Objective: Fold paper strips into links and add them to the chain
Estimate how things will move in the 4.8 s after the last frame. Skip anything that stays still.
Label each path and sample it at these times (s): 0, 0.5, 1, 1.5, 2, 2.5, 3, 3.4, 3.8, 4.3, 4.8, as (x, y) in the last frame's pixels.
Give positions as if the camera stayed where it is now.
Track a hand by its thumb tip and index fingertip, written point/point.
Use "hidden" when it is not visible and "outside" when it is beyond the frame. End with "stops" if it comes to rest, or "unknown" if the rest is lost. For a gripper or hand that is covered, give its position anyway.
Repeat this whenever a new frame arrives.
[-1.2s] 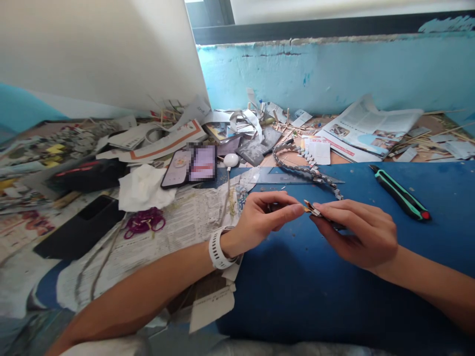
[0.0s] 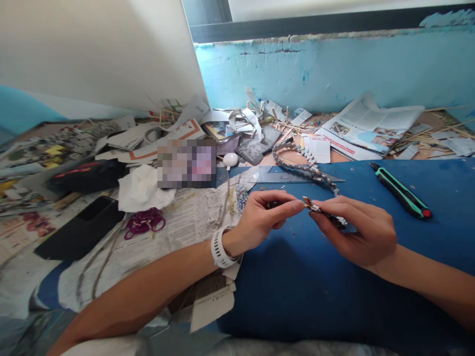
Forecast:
woven paper chain: (317, 176) (317, 175) (316, 175) (317, 175) (317, 176) (316, 175) (318, 175) (315, 177) (314, 177) (310, 174) (308, 174)
small folded paper link: hidden hidden hidden hidden hidden hidden hidden (295, 199) (300, 204) (313, 190) (325, 185)
left hand: (301, 209)/(299, 207) (303, 210)/(301, 206) (306, 211)/(302, 206) (305, 208)/(301, 204) (303, 209)/(302, 206) (303, 216)/(295, 215) (278, 183)/(283, 174) (302, 208)/(295, 166) (306, 217)/(307, 174) (298, 225)/(308, 210) (300, 208)/(302, 194)
right hand: (316, 214)/(312, 209) (317, 213)/(312, 207) (315, 213)/(311, 209) (314, 214)/(311, 210) (315, 214)/(313, 210) (313, 221)/(311, 217) (304, 227)/(298, 215) (305, 217)/(296, 199) (307, 218)/(303, 212) (315, 197)/(312, 185) (326, 193)/(321, 182)

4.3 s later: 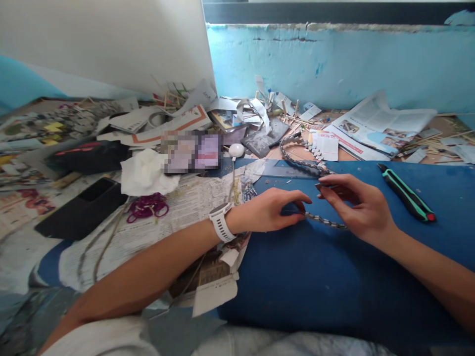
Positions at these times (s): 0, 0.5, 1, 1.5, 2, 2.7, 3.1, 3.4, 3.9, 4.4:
small folded paper link: (321, 186) (336, 181) (344, 191) (336, 191) (334, 195) (324, 202) (322, 198) (321, 194) (319, 198) (317, 200)
left hand: (304, 220)/(314, 206) (309, 203)/(310, 190) (310, 210)/(314, 195) (312, 212)/(314, 194) (312, 212)/(314, 193) (313, 219)/(321, 204) (314, 214)/(318, 199) (312, 209)/(313, 193) (312, 209)/(312, 196) (314, 211)/(319, 200)
right hand: (323, 194)/(320, 182) (336, 190)/(332, 179) (338, 195)/(337, 184) (331, 195)/(332, 185) (326, 198)/(327, 191) (324, 206)/(328, 204) (323, 201)/(323, 191) (324, 202)/(325, 193) (329, 208)/(321, 202) (325, 212)/(318, 204)

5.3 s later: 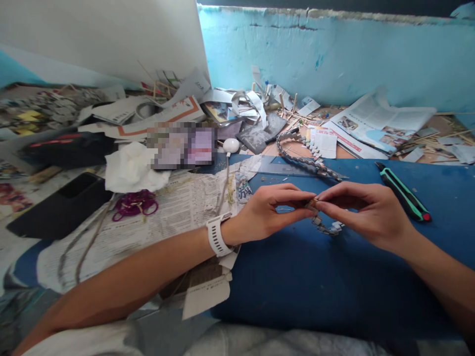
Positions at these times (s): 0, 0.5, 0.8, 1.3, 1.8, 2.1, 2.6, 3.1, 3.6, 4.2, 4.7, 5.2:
woven paper chain: (318, 169) (318, 170) (317, 169) (317, 170) (317, 170) (318, 169) (317, 170) (317, 169) (321, 171) (332, 171) (330, 171) (316, 165)
small folded paper link: (314, 203) (314, 204) (313, 203) (313, 202) (307, 195) (307, 192) (313, 194) (310, 202) (307, 213) hidden hidden hidden
printed newspaper strip: (324, 143) (324, 143) (324, 143) (324, 143) (324, 143) (324, 143) (324, 143) (324, 143) (324, 143) (324, 143) (332, 144) (319, 163)
left hand: (311, 217)/(322, 198) (308, 221)/(323, 203) (307, 219)/(321, 202) (303, 218)/(319, 201) (307, 210)/(304, 190) (307, 202)/(301, 194) (307, 200)/(305, 194) (306, 215)/(309, 201) (305, 222)/(307, 216) (294, 198)/(291, 199) (294, 195)/(298, 185) (298, 184)/(294, 152)
right hand: (319, 209)/(319, 204) (319, 209)/(316, 205) (320, 210)/(316, 203) (320, 211)/(320, 201) (314, 206)/(313, 196) (317, 202)/(313, 195) (318, 204)/(322, 195) (314, 210)/(312, 199) (310, 221)/(306, 214) (349, 156)/(332, 157) (340, 159)/(335, 161) (349, 171)/(353, 154)

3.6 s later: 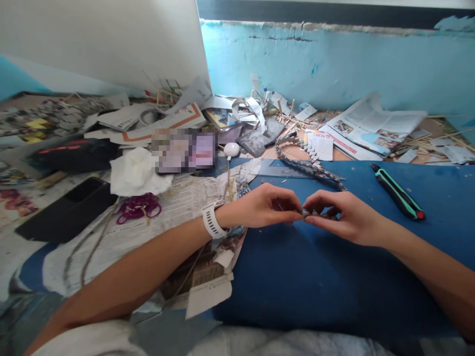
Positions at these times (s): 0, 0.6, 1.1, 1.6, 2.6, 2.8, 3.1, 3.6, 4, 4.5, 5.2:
woven paper chain: (318, 172) (330, 173) (328, 173) (312, 168) stops
printed newspaper strip: (321, 146) (321, 146) (329, 147) (316, 165) (307, 183) (306, 184) (308, 183) (306, 186) (305, 194) stops
left hand: (303, 221)/(306, 216) (293, 199)/(290, 200) (293, 196)/(297, 186) (297, 185)/(292, 154) (283, 175)/(291, 175) (292, 178)/(293, 171) (297, 181)/(294, 175) (296, 182)/(293, 182) (300, 189)/(298, 189) (297, 185)/(296, 184) (298, 193)/(294, 188)
right hand: (309, 220)/(305, 214) (345, 158)/(329, 159) (337, 161)/(332, 163) (344, 172)/(347, 156) (330, 181)/(330, 182) (330, 183)/(328, 184) (327, 181)/(324, 167) (322, 187)/(322, 179) (317, 198)/(316, 181) (319, 198)/(318, 193) (316, 192)/(319, 186)

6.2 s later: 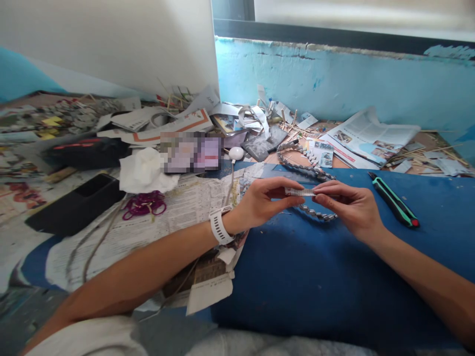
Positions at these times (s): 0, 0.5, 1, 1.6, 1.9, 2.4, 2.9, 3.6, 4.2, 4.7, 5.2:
printed newspaper strip: (304, 193) (307, 191) (306, 190) (306, 189) (307, 191) (313, 202) (310, 206) (314, 202) (311, 211) (312, 216) (309, 199)
left hand: (303, 205)/(304, 191) (303, 198)/(300, 192) (302, 196)/(297, 188) (299, 192)/(292, 185) (299, 194)/(297, 187) (308, 214)/(306, 212) (310, 213)/(310, 215) (311, 220)/(305, 212) (306, 220)/(320, 215) (308, 222)/(314, 219) (309, 215)/(313, 213)
right hand: (316, 199)/(316, 194) (316, 199)/(317, 195) (315, 199)/(316, 194) (318, 195)/(319, 193) (317, 193)/(321, 186) (312, 210)/(314, 193) (311, 210)/(314, 192) (319, 199)/(326, 177) (316, 203)/(319, 178) (313, 209)/(321, 188) (311, 218)/(307, 208)

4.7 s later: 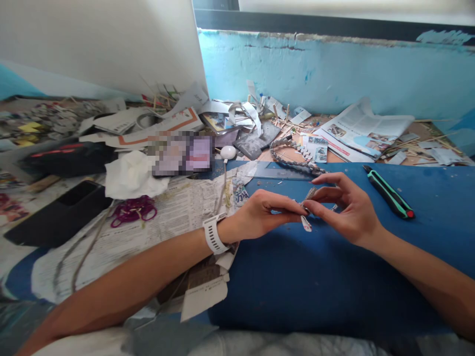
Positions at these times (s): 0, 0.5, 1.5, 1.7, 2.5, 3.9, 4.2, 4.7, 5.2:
printed newspaper strip: (306, 214) (302, 196) (302, 199) (302, 199) (303, 197) (290, 186) (290, 187) (293, 198) (290, 186)
left hand: (302, 220)/(308, 216) (302, 213)/(307, 210) (303, 214)/(292, 208) (304, 213)/(298, 205) (298, 203)/(303, 199) (299, 202)/(296, 193) (300, 202)/(297, 195) (302, 209)/(301, 197) (300, 203)/(289, 188)
right hand: (306, 206)/(314, 185) (304, 215)/(300, 206) (304, 206)/(309, 190) (306, 206)/(312, 189) (304, 209)/(306, 199) (303, 216)/(293, 213) (305, 209)/(304, 204) (309, 208)/(308, 204) (305, 214)/(303, 211)

